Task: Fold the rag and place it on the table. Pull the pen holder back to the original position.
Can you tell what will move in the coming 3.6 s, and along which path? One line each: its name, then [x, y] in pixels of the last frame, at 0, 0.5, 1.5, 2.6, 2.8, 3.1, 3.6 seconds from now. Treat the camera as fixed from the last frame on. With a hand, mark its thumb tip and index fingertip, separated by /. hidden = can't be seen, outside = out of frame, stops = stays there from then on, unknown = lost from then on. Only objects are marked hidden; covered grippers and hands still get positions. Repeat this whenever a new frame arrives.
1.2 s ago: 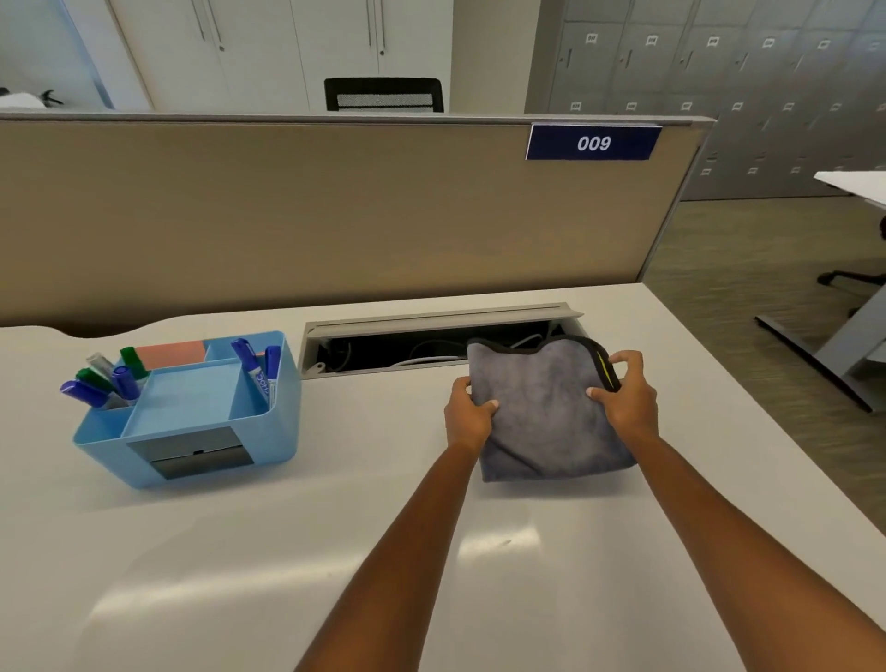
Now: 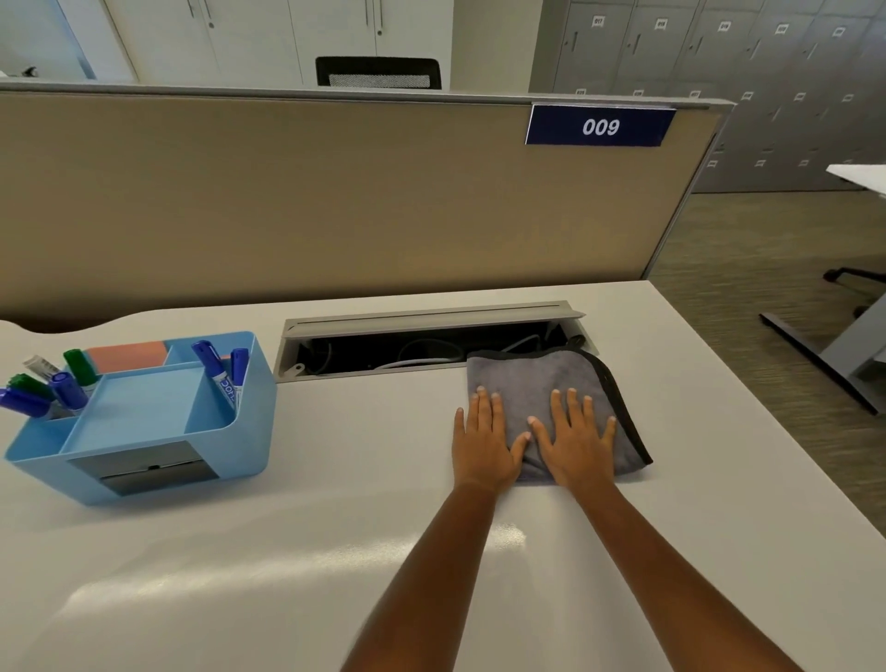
light blue pen holder: [144, 418] [144, 418] [146, 422] [304, 403] [305, 409] [307, 408] [321, 405]
left hand: [532, 428]/[495, 392] [384, 384]/[374, 350] [23, 457]/[46, 457] [202, 410]/[216, 414] [198, 420]/[215, 423] [198, 420]/[215, 425] [217, 418]/[231, 425]
right hand: [527, 410]/[557, 394] [467, 408]/[491, 381] [228, 405]/[248, 410] [382, 391]/[390, 401] [388, 401]/[393, 413] [382, 400]/[398, 407] [401, 396]/[406, 407]

